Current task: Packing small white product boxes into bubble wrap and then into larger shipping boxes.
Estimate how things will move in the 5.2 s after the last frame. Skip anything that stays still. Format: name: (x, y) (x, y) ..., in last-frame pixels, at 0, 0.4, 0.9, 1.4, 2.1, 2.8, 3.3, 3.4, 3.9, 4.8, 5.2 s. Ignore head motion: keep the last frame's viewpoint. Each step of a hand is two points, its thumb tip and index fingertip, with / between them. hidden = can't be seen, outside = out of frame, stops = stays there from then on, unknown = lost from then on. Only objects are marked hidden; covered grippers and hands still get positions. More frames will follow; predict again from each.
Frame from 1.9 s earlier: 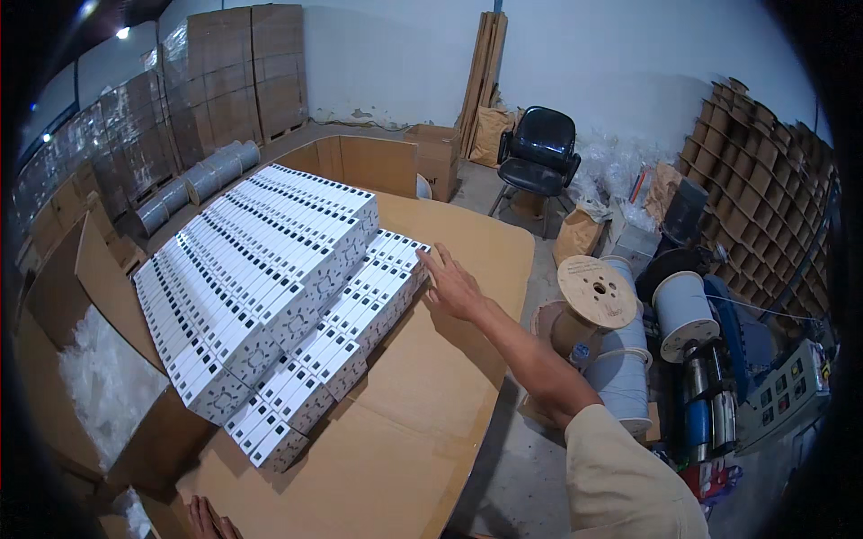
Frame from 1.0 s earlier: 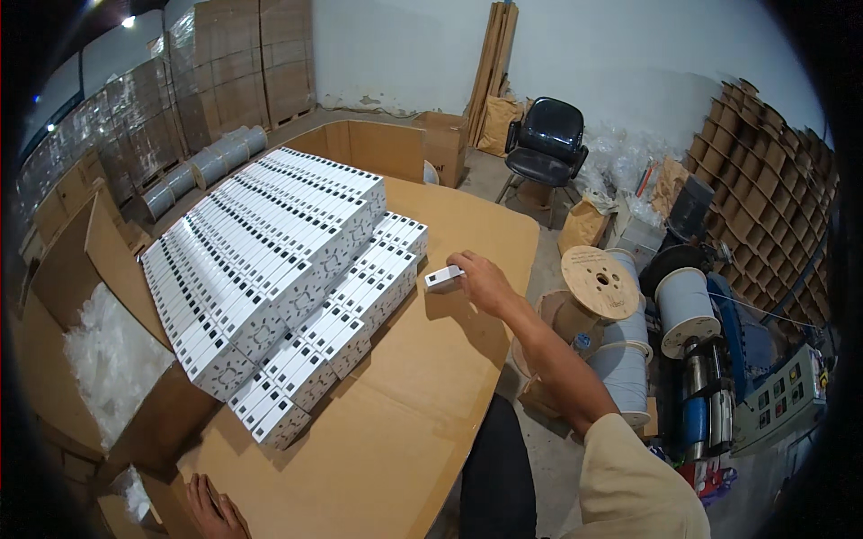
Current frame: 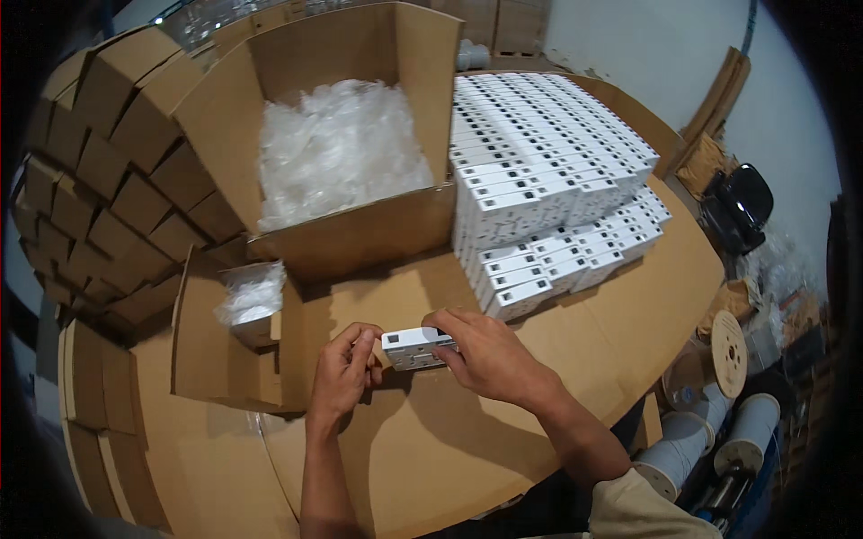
small white product box: (417, 348) (384, 329) (380, 298) (387, 308) stops
clear plastic bag: hidden hidden hidden hidden hidden hidden (287, 70) (287, 65) (393, 327) (399, 352) (394, 372)
left hand: (370, 332)/(382, 340) (353, 320)/(366, 324) (368, 326)/(355, 302) (372, 332)/(363, 312) (337, 254)/(328, 238) (280, 127)/(281, 129) (273, 72)/(264, 72) (274, 68)/(266, 72) (361, 323)/(363, 318) (370, 351)/(359, 352) (366, 349)/(348, 343)
right hand: (442, 350)/(435, 328) (418, 334)/(410, 313) (420, 316)/(424, 290) (425, 319)/(424, 290) (442, 310)/(434, 283) (440, 314)/(433, 287) (438, 314)/(431, 290) (436, 313)/(429, 290) (445, 317)/(437, 306) (430, 326)/(427, 326) (413, 353)/(415, 340)

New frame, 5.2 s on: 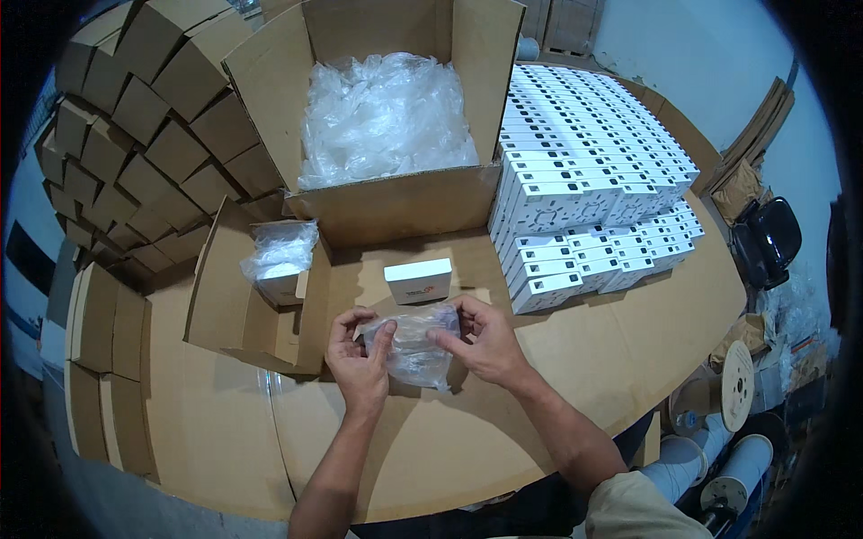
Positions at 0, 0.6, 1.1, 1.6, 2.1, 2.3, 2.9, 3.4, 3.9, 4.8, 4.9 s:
clear plastic bag: (414, 346) (420, 344) (419, 347) (435, 354) (427, 357) (420, 352) (393, 303) (426, 283) (393, 334) (417, 343) (419, 347)
left hand: (390, 320)/(373, 311) (390, 323)/(389, 329) (400, 329)/(398, 327) (430, 344)/(415, 338) (436, 353)/(415, 334) (436, 353)/(416, 337) (395, 320)/(381, 315) (369, 315)/(370, 310) (343, 315)/(356, 319) (371, 325)/(381, 327) (364, 322)/(377, 324)
right hand: (436, 330)/(440, 317) (438, 314)/(442, 314) (447, 312)/(447, 320) (443, 330)/(458, 309) (424, 343)/(424, 319) (417, 335)/(411, 297) (430, 333)/(438, 306) (469, 296)/(467, 291) (445, 347)/(447, 334) (452, 305)/(448, 321) (452, 305)/(451, 320)

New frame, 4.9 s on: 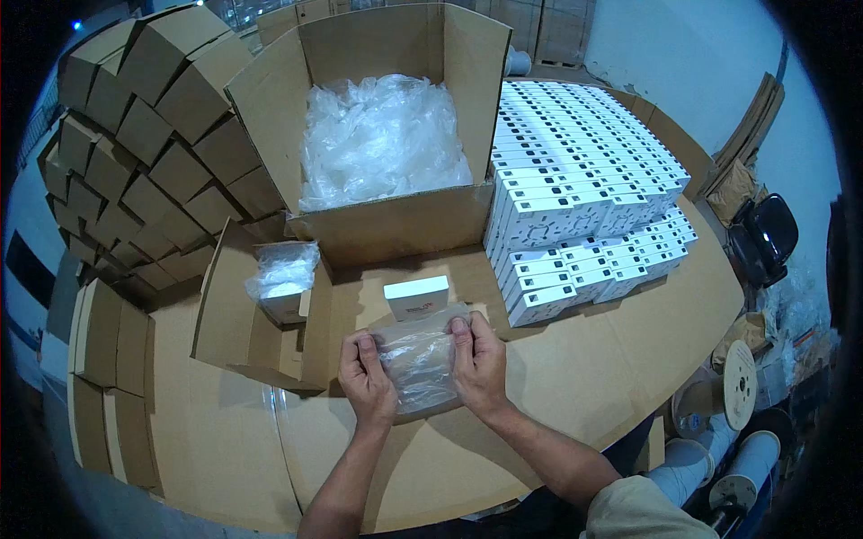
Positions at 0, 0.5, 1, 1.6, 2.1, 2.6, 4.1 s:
clear plastic bag: (418, 361) (418, 364) (422, 361) (424, 365) (415, 358) (415, 364) (406, 344)
left hand: (365, 338)/(377, 340) (411, 345)/(405, 346) (418, 348)/(402, 339) (429, 356)/(405, 339) (421, 347)/(396, 334) (423, 354)/(397, 340) (426, 362)/(400, 340)
right hand: (449, 320)/(449, 334) (449, 322)/(446, 330) (456, 312)/(449, 319) (450, 328)/(452, 316) (448, 343)/(446, 319) (437, 348)/(431, 325) (456, 300)/(446, 268)

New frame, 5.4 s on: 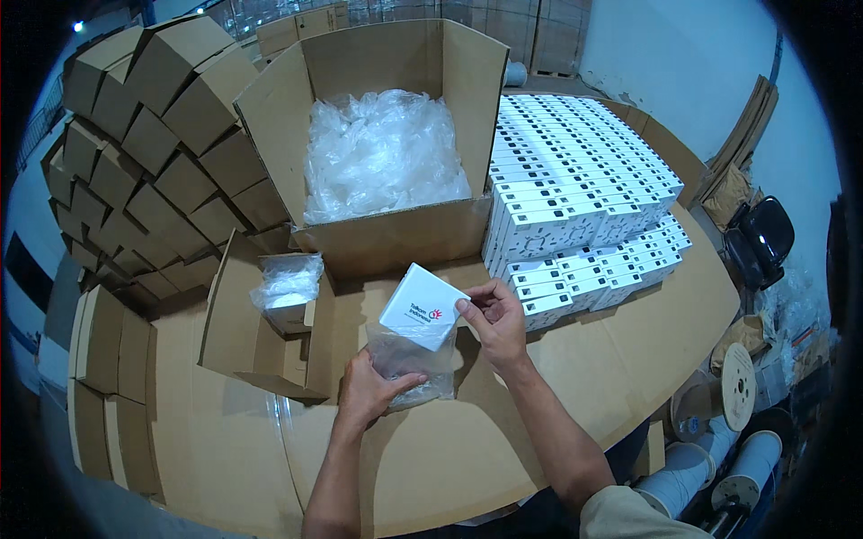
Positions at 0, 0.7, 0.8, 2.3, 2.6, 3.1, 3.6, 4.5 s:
small white product box: (423, 307) (417, 338) (415, 337) (412, 339) stops
clear plastic bag: (413, 364) (416, 358) (414, 357) (408, 337) (412, 341) stops
left hand: (424, 379)/(398, 351) (415, 353)/(406, 343) (413, 350)/(404, 341) (401, 337)/(397, 326) (401, 340)/(399, 339) (389, 328)/(378, 344) (391, 328)/(380, 338) (412, 348)/(397, 327)
right hand: (461, 302)/(467, 294) (444, 315)/(449, 308) (443, 314)/(448, 307) (430, 335)/(423, 316) (435, 332)/(435, 334) (435, 326)/(439, 316) (429, 347)/(421, 326) (430, 346)/(424, 328)

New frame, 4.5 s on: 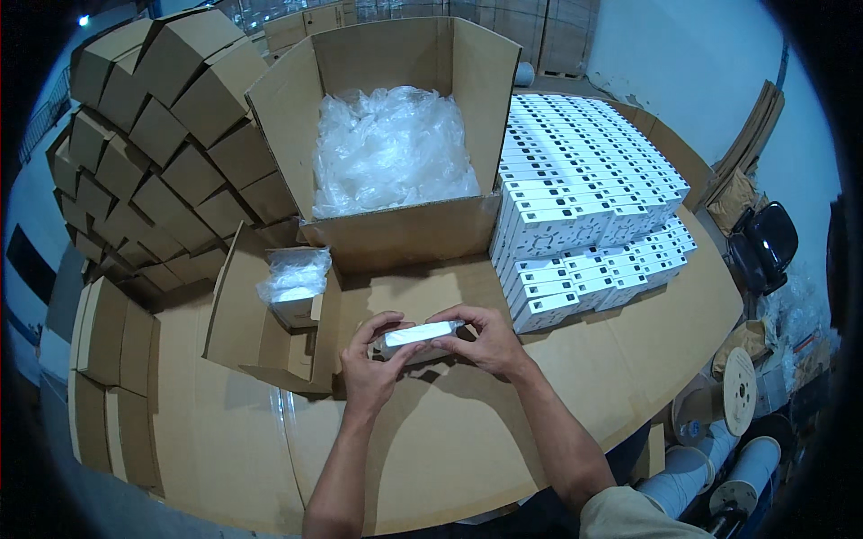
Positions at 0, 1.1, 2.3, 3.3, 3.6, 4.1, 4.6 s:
small white product box: (419, 340) (340, 265) (296, 311) stops
clear plastic bag: (417, 340) (336, 264) (293, 308) stops
left hand: (419, 343)/(404, 321) (432, 427)/(397, 384) (432, 446)/(401, 408) (438, 392)/(409, 346) (417, 333)/(404, 298) (407, 326)/(393, 294) (416, 325)/(398, 291)
right hand: (437, 342)/(431, 323) (376, 283)/(374, 264) (322, 314)/(308, 301) (419, 347)/(404, 305) (584, 309)/(582, 287) (667, 294)/(679, 261) (670, 301)/(680, 268)

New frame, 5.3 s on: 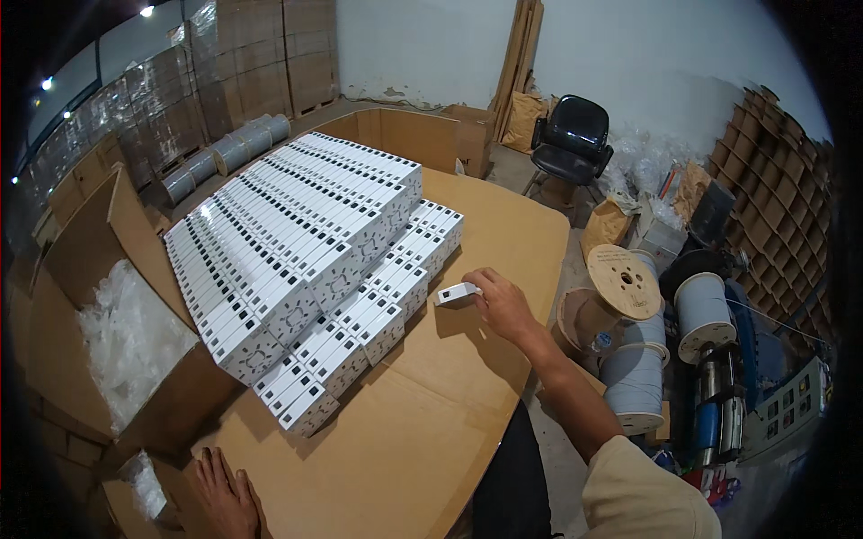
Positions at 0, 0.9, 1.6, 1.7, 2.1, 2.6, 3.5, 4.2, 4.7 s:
small white product box: (457, 295) (250, 482) (205, 456) (209, 459) (211, 467) (199, 471) stops
clear plastic bag: hidden hidden hidden hidden hidden hidden hidden (98, 257) (247, 465)
left hand: (242, 472)/(216, 451) (235, 478)/(239, 468) (228, 473)/(215, 460) (233, 475)/(218, 462) (238, 480)/(222, 466) (221, 495)/(196, 470) (134, 278)/(123, 258) (90, 272)/(86, 274) (227, 478)/(215, 470)
right hand: (477, 297)/(469, 282) (292, 468)/(275, 454) (256, 450)/(252, 435) (258, 450)/(250, 428) (263, 455)/(246, 426) (278, 443)/(246, 415) (278, 443)/(256, 421) (279, 439)/(258, 416) (283, 446)/(269, 433)

